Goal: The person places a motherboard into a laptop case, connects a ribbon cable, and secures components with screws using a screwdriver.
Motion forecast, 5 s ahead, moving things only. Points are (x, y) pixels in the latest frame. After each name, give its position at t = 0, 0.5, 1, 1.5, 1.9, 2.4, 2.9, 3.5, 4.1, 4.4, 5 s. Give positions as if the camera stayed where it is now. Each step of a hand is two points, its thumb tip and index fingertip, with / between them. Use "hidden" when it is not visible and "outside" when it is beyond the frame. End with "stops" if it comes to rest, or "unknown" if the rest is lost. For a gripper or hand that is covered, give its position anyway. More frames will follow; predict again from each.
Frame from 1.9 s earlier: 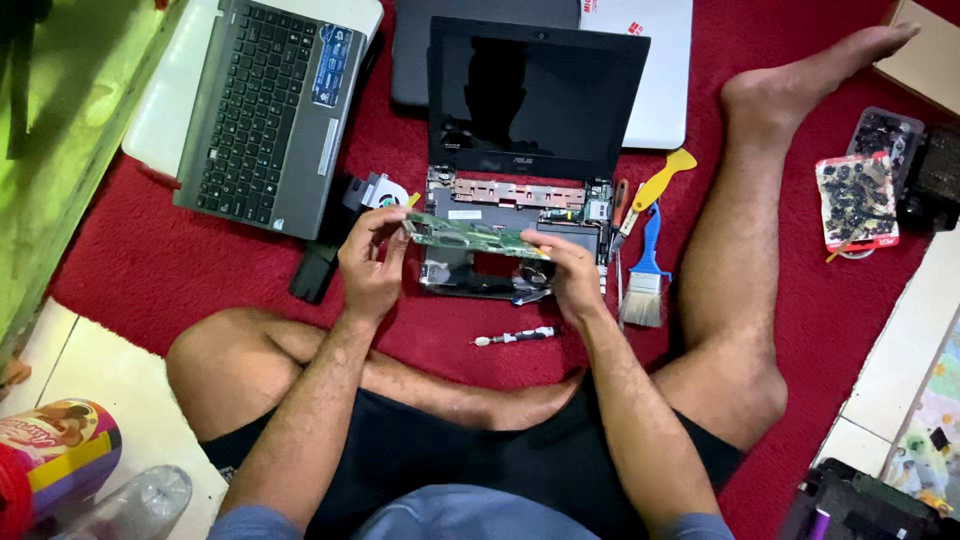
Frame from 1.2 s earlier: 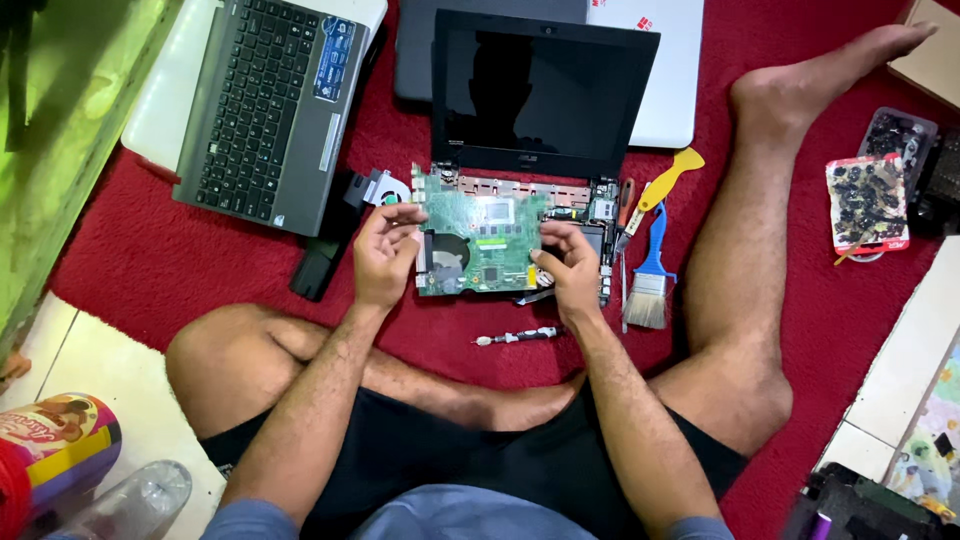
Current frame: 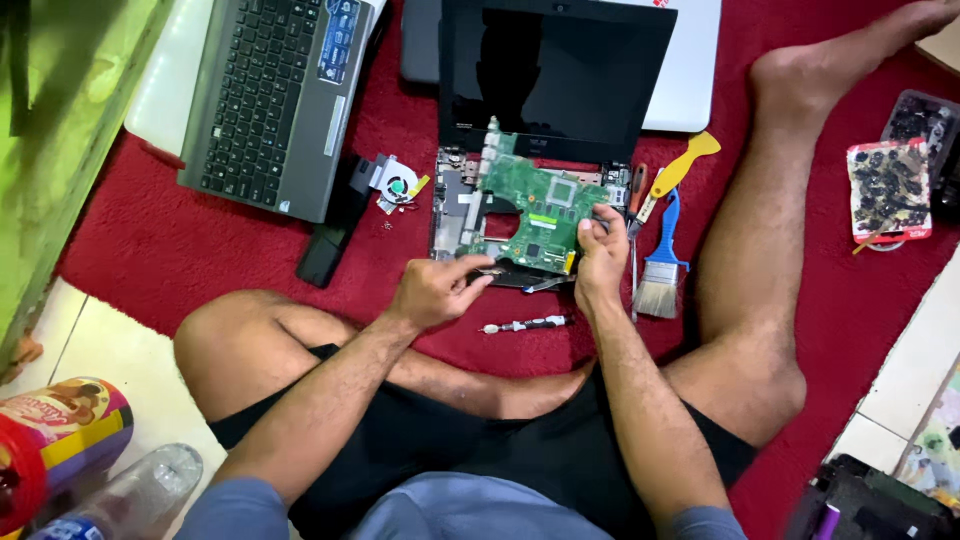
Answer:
green laptop motherboard: (537, 213) (516, 218) (498, 226) (500, 222) (501, 220) (505, 218) (499, 223) (497, 224) (496, 226) (512, 211) (499, 222)
left hand: (484, 279)/(493, 262) (487, 293)/(487, 291) (428, 227)/(425, 216) (433, 233)/(430, 211) (461, 250)/(460, 248) (486, 291)/(489, 286) (486, 294)/(487, 290) (488, 293)/(482, 288) (428, 235)/(426, 224) (432, 231)/(430, 240) (483, 284)/(483, 280)
right hand: (586, 223)/(597, 207) (566, 226)/(577, 209) (544, 232)/(554, 213) (546, 226)/(558, 207) (545, 227)/(557, 208) (551, 228)/(562, 210) (542, 229)/(553, 210) (541, 231)/(552, 212) (541, 228)/(553, 210) (559, 222)/(573, 206) (542, 232)/(557, 213)

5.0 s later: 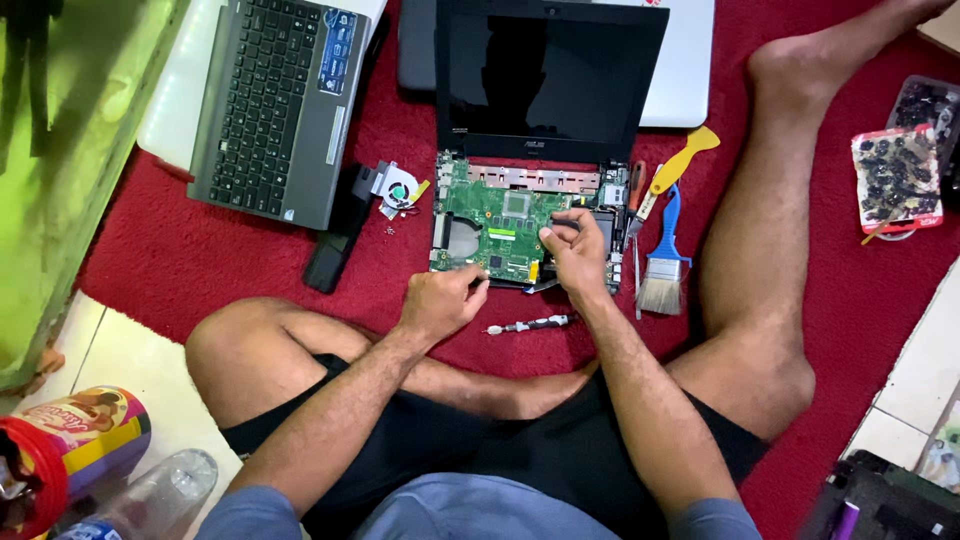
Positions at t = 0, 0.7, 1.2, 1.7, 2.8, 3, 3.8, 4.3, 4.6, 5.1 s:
left hand: (487, 285)/(486, 281) (489, 287)/(485, 283) (461, 256)/(457, 248) (436, 249)/(431, 230) (475, 267)/(484, 258) (511, 275)/(519, 245) (540, 258)/(538, 220) (543, 237)/(548, 206) (542, 228)/(550, 206) (423, 255)/(424, 230)
right hand: (544, 231)/(559, 213) (538, 228)/(550, 209) (536, 230)/(548, 215) (553, 245)/(554, 215) (532, 260)/(531, 239) (546, 244)/(544, 228) (574, 208)/(580, 202) (568, 227)/(558, 210) (559, 234)/(553, 204) (542, 259)/(541, 233)

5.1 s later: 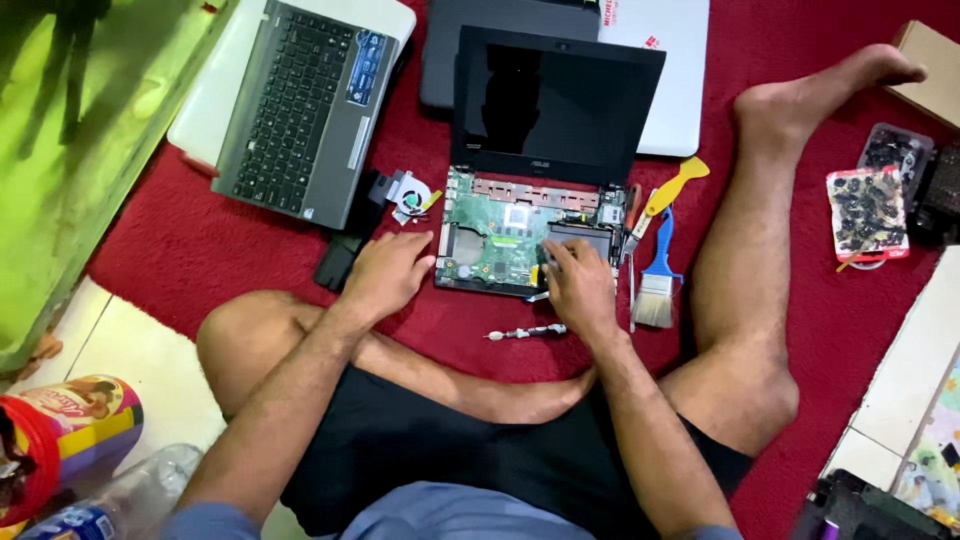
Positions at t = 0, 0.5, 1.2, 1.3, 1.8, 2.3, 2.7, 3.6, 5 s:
left hand: (432, 259)/(433, 236) (457, 251)/(455, 222) (441, 213)/(449, 205) (444, 214)/(451, 203) (454, 200)/(457, 185) (451, 201)/(456, 194) (457, 194)/(457, 189) (464, 197)/(460, 197) (488, 293)/(488, 290)
right hand: (544, 270)/(544, 245) (512, 238)/(511, 224) (468, 205)/(469, 197) (469, 202)/(467, 198) (470, 186)/(471, 188) (467, 197)/(467, 196) (469, 200)/(468, 195) (484, 211)/(485, 197) (520, 317)/(497, 290)

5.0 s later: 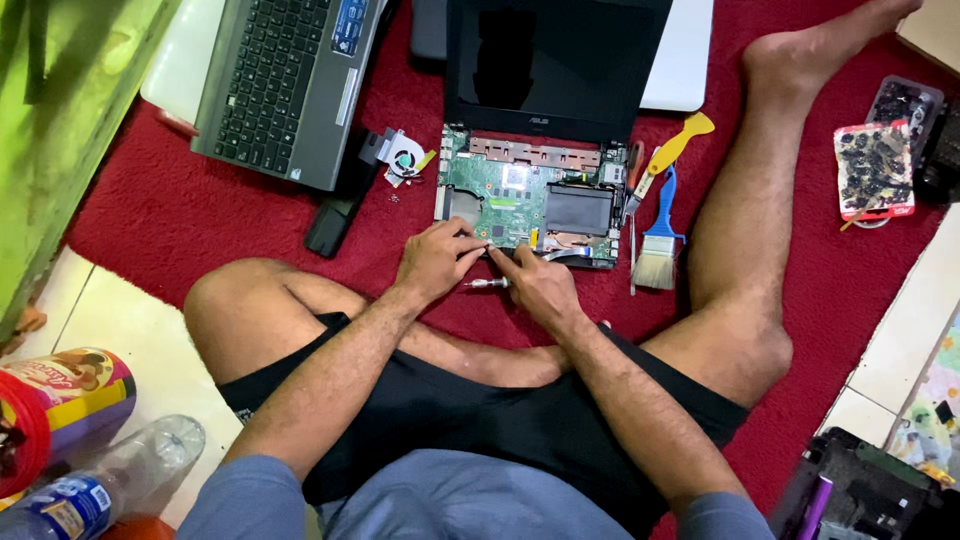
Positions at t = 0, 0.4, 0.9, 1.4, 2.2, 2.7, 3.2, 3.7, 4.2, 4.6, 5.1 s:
right hand: (516, 278)/(492, 251) (509, 280)/(490, 249) (507, 279)/(492, 251) (509, 286)/(493, 253) (514, 277)/(491, 250) (525, 268)/(513, 246) (515, 276)/(495, 251) stops

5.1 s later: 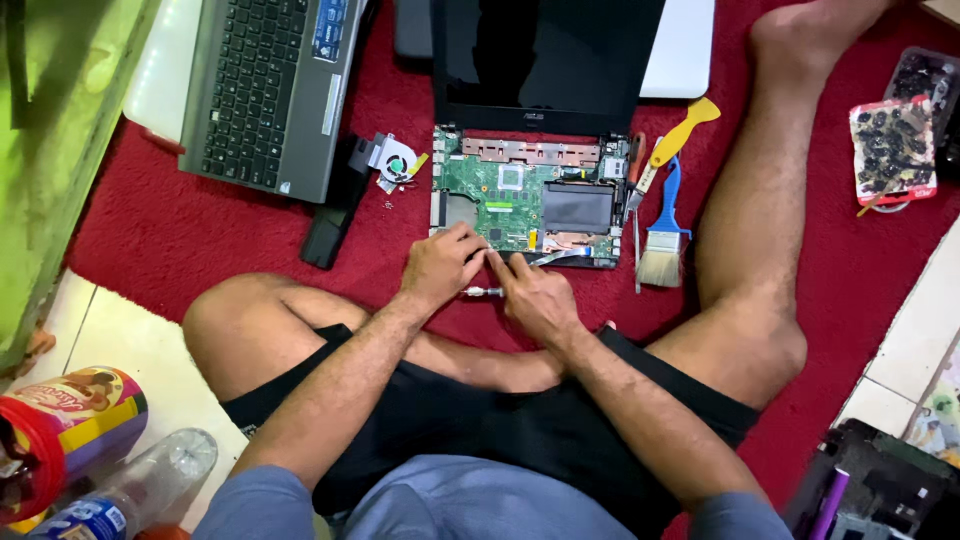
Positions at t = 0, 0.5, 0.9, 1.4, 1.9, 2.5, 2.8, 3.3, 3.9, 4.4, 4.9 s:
silver and black screwdriver: (494, 291) (542, 270) (583, 260) (584, 274) (595, 266) (610, 255) (589, 252) (450, 191) (432, 180) (434, 191) (441, 195)
small laptop cooling fan: (396, 162) (396, 162) (396, 162) (396, 162) (405, 165) (398, 165) (428, 193) (456, 206) (456, 207) (455, 214) (456, 215)
left hand: (485, 253)/(485, 251) (488, 249)/(482, 256) (492, 252)/(482, 256) (490, 253)/(484, 252) (394, 172)/(417, 149) (387, 163)/(400, 153) (416, 186)/(420, 161) (445, 212)/(444, 198) (440, 203)/(445, 181) (441, 210)/(442, 193) (439, 207)/(439, 194)
right hand: (510, 287)/(491, 258) (553, 271)/(538, 251) (571, 258)/(565, 239) (564, 255)/(564, 238) (563, 249)/(566, 233) (563, 246)/(565, 228) (540, 238)/(544, 226) (462, 206)/(468, 187) (469, 217)/(484, 210) (476, 227)/(484, 224) (483, 220)/(489, 224)

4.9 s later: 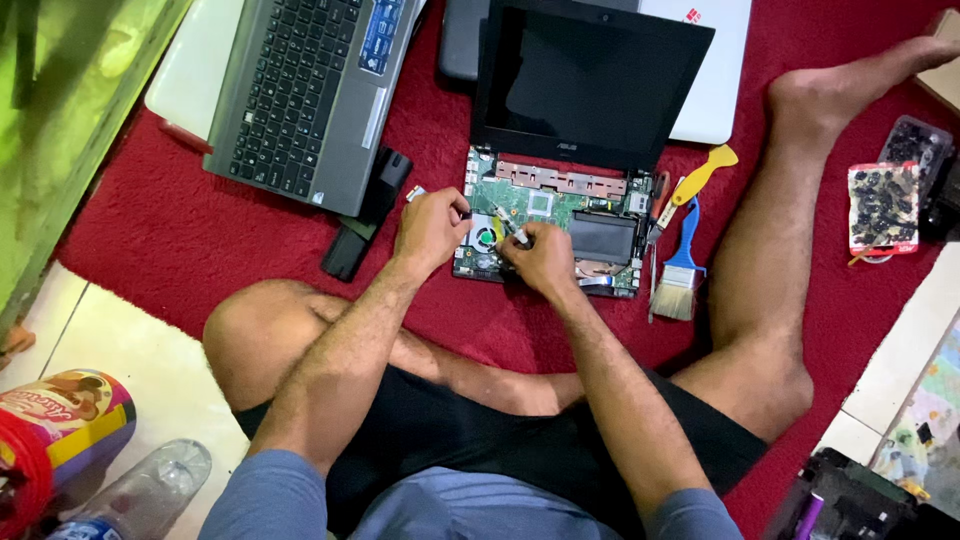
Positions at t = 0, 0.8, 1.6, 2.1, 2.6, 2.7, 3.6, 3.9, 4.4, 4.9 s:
silver and black screwdriver: (518, 233) (515, 247) (512, 248) (512, 246) (513, 250) (518, 255) (530, 268) (592, 300) (581, 283) (587, 287)
left hand: (467, 225)/(468, 213) (480, 253)/(488, 251) (479, 259)/(488, 252) (484, 259)/(490, 252) (484, 260)/(490, 254) (482, 260)/(493, 255) (428, 211)/(435, 202) (409, 216)/(413, 208) (409, 233)/(407, 224) (414, 227)/(413, 219)
right hand: (509, 242)/(514, 245) (500, 257)/(504, 240) (506, 258)/(506, 241) (505, 258)/(505, 243) (506, 261)/(507, 244) (505, 264)/(509, 254) (523, 283)/(528, 263) (574, 307)/(582, 290) (567, 286)/(576, 273) (577, 293)/(583, 279)

